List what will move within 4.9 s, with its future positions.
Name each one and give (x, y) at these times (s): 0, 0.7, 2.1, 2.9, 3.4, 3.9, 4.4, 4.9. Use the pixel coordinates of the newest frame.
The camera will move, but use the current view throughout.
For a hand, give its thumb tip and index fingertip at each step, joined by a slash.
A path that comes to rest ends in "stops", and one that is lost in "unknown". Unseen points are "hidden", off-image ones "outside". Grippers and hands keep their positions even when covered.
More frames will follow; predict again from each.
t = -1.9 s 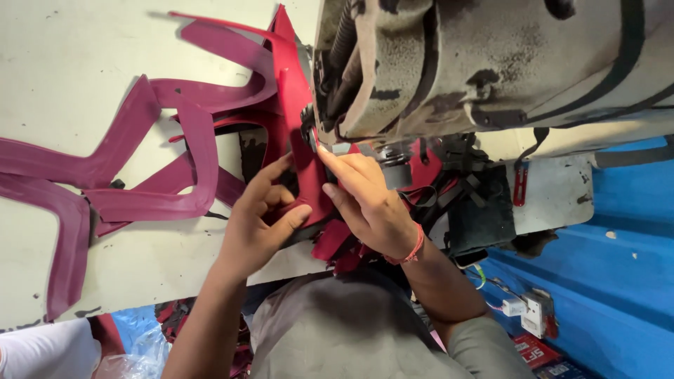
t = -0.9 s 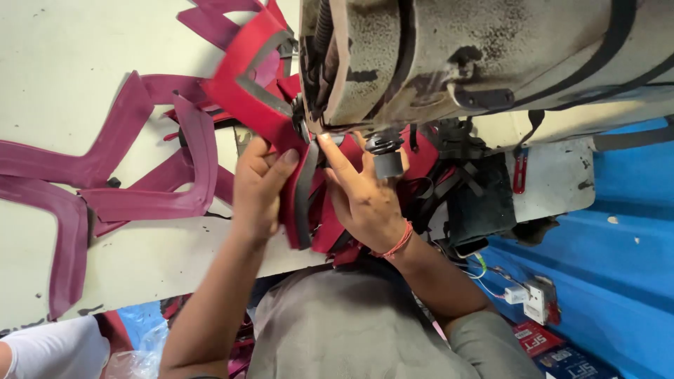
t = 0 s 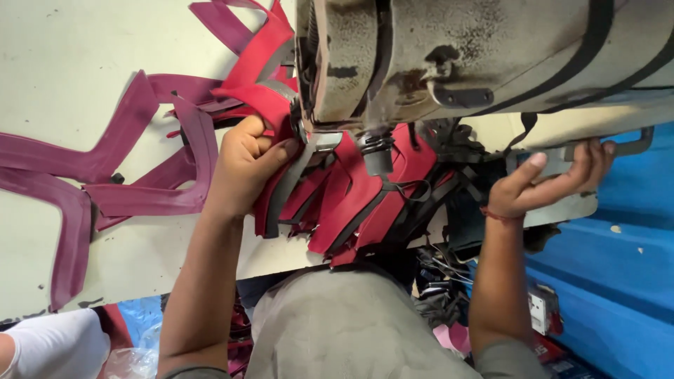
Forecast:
red V-shaped fabric piece with grey trim: (282, 124) (292, 139) (281, 71) (267, 65) (267, 65) hidden hidden hidden
red V-shaped fabric piece with grey trim: hidden hidden hidden (318, 209) (307, 188) (295, 144) (290, 137) (287, 130)
left hand: (290, 144)/(295, 127) (303, 147)/(297, 132) (293, 139)/(287, 108) (304, 168)/(271, 120) (303, 201)/(283, 155) (286, 162)/(280, 110) (302, 159)/(302, 137) (289, 145)/(273, 130)
right hand: (543, 158)/(585, 142) (327, 195)/(335, 152) (354, 170)/(352, 138) (322, 180)/(318, 140) (320, 177)/(314, 137) (319, 177)/(314, 138) (340, 169)/(324, 135) (464, 190)/(476, 176)

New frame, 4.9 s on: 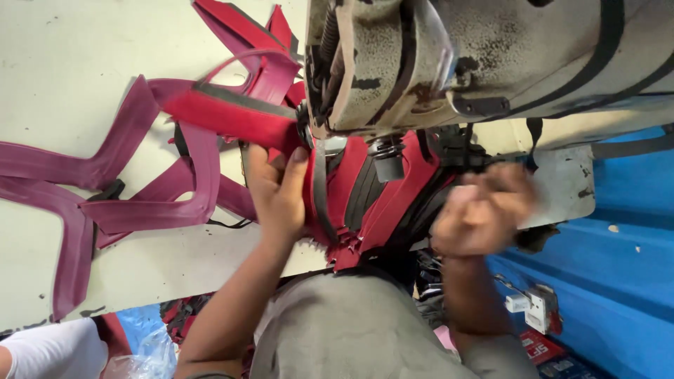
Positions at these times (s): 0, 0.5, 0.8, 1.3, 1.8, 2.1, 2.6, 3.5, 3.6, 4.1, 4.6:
red V-shaped fabric piece with grey trim: (290, 137) (281, 120) (290, 138) (290, 138) (287, 127) (283, 101) (288, 102) (276, 95) stops
red V-shaped fabric piece with grey trim: hidden hidden hidden hidden hidden hidden hidden (325, 210) (323, 209) (311, 191) (299, 155)
grey metal sewing machine lever: (634, 147) (624, 153) (654, 146) (638, 151) stops
left hand: (292, 152)/(275, 137) (291, 153)/(294, 126) (297, 160)/(297, 140) (303, 152)/(291, 125) (303, 186)/(287, 161) (312, 212)/(294, 178) (299, 165)/(283, 130) (306, 177)/(281, 134) (305, 172)/(280, 128) (306, 211)/(288, 170) (300, 178)/(283, 125)
right hand: (467, 194)/(479, 180) (545, 161)/(578, 146) (565, 154)/(602, 142) (324, 197)/(330, 147) (324, 185)/(317, 149) (328, 180)/(320, 151) (405, 149)/(411, 147) (332, 188)/(328, 154) (329, 185)/(323, 149) (324, 185)/(317, 146) (324, 184)/(318, 148)

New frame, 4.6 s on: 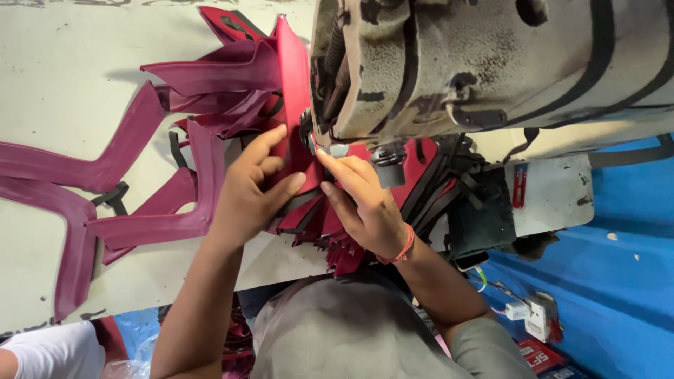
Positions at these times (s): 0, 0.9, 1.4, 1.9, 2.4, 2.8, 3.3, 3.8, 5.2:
red V-shaped fabric piece with grey trim: (300, 158) (292, 145) (297, 142) (296, 143) (286, 132) (283, 122) (288, 129) (293, 135) (234, 88)
left hand: (301, 181)/(285, 129) (298, 162)/(289, 129) (306, 155)/(287, 135) (307, 153)/(287, 136) (298, 151)/(279, 125) (295, 148)/(292, 117) (304, 151)/(293, 115) (303, 167)/(290, 144) (333, 207)/(324, 172)
right hand: (325, 187)/(320, 151) (395, 329)/(374, 310) unknown

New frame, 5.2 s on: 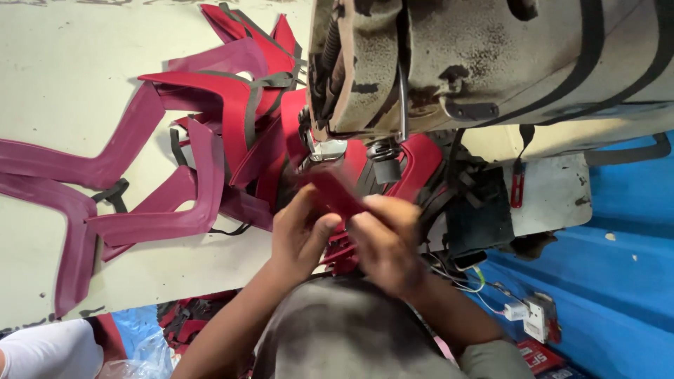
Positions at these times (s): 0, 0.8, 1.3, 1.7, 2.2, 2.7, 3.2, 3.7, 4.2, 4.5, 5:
red V-shaped fabric piece with grey trim: (337, 197) (318, 209) (309, 190) (298, 154) (291, 149) (285, 135) (286, 142) (287, 141) (292, 140) (291, 110) (292, 73)
grey metal sewing machine lever: (629, 156) (629, 156) (629, 156) (629, 156) (629, 156) (629, 156) (615, 162) (620, 161) stops
left hand: (331, 210)/(322, 175) (309, 171)/(277, 125) (305, 210)/(287, 155) (293, 165)/(284, 124) (310, 166)/(298, 152) (297, 155)/(283, 149) (298, 164)/(296, 131) (302, 158)/(293, 123) (305, 184)/(287, 159) (315, 219)/(292, 187) (302, 176)/(286, 140)
right hand: (364, 216)/(375, 202) (326, 184)/(320, 148) (325, 182)/(318, 147) (326, 184)/(318, 154) (344, 181)/(327, 147) (529, 181)/(553, 167) (544, 168)/(579, 154) (346, 204)/(351, 172) (322, 190)/(319, 153) (324, 187)/(320, 153) (404, 150)/(410, 144)

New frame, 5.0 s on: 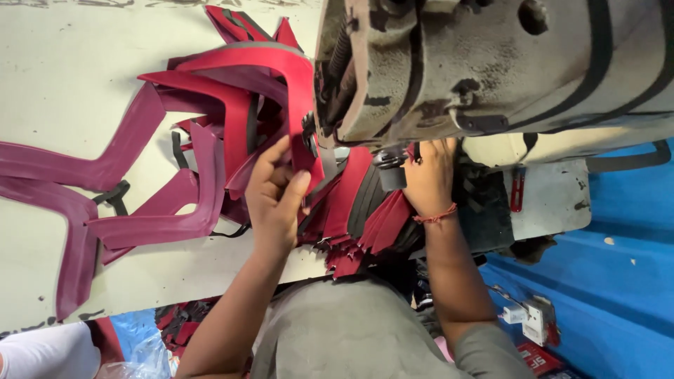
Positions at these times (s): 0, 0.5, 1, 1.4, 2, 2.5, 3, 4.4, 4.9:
red V-shaped fabric piece with grey trim: hidden hidden hidden (334, 212) (319, 213) (315, 200) (304, 161) (289, 136) (293, 144)
left hand: (306, 176)/(290, 141) (303, 180)/(283, 142) (319, 204)/(307, 189) (331, 217)/(329, 185) (304, 174)/(282, 135) (311, 224)/(294, 174) (294, 170)/(290, 121) (296, 160)/(294, 140) (304, 158)/(301, 128)
right hand: (407, 151)/(413, 146) (409, 150)/(419, 140) (414, 157)/(421, 137) (349, 235)/(358, 221) (328, 192)/(323, 154) (328, 190)/(321, 152) (324, 193)/(323, 156) (543, 171)/(581, 157) (411, 213)/(423, 184)

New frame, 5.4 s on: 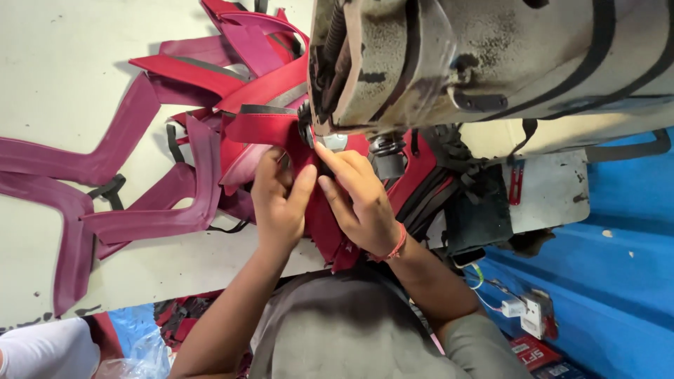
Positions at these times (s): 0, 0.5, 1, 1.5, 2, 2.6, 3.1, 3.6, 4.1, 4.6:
red V-shaped fabric piece with grey trim: (292, 137) (291, 113) (293, 82) (291, 74) (291, 74) (291, 74) (291, 74) hidden hidden hidden
red V-shaped fabric piece with grey trim: hidden hidden hidden (348, 187) (327, 220) (314, 198) (305, 179) (290, 140) (293, 148) (283, 136)
left hand: (309, 173)/(294, 148) (312, 215)/(293, 179) (299, 169)/(288, 133) (336, 213)/(330, 183) (309, 186)/(278, 141) (305, 210)/(290, 173) (299, 201)/(286, 151) (289, 153)/(285, 112) (303, 164)/(289, 136) (292, 152)/(273, 125)
right hand: (322, 182)/(320, 145) (350, 168)/(349, 144) (403, 146)/(412, 139) (371, 211)/(389, 188) (332, 195)/(329, 159) (324, 184)/(319, 147) (325, 183)/(320, 148) (328, 179)/(321, 150) (340, 186)/(332, 148) (505, 196)/(526, 187)

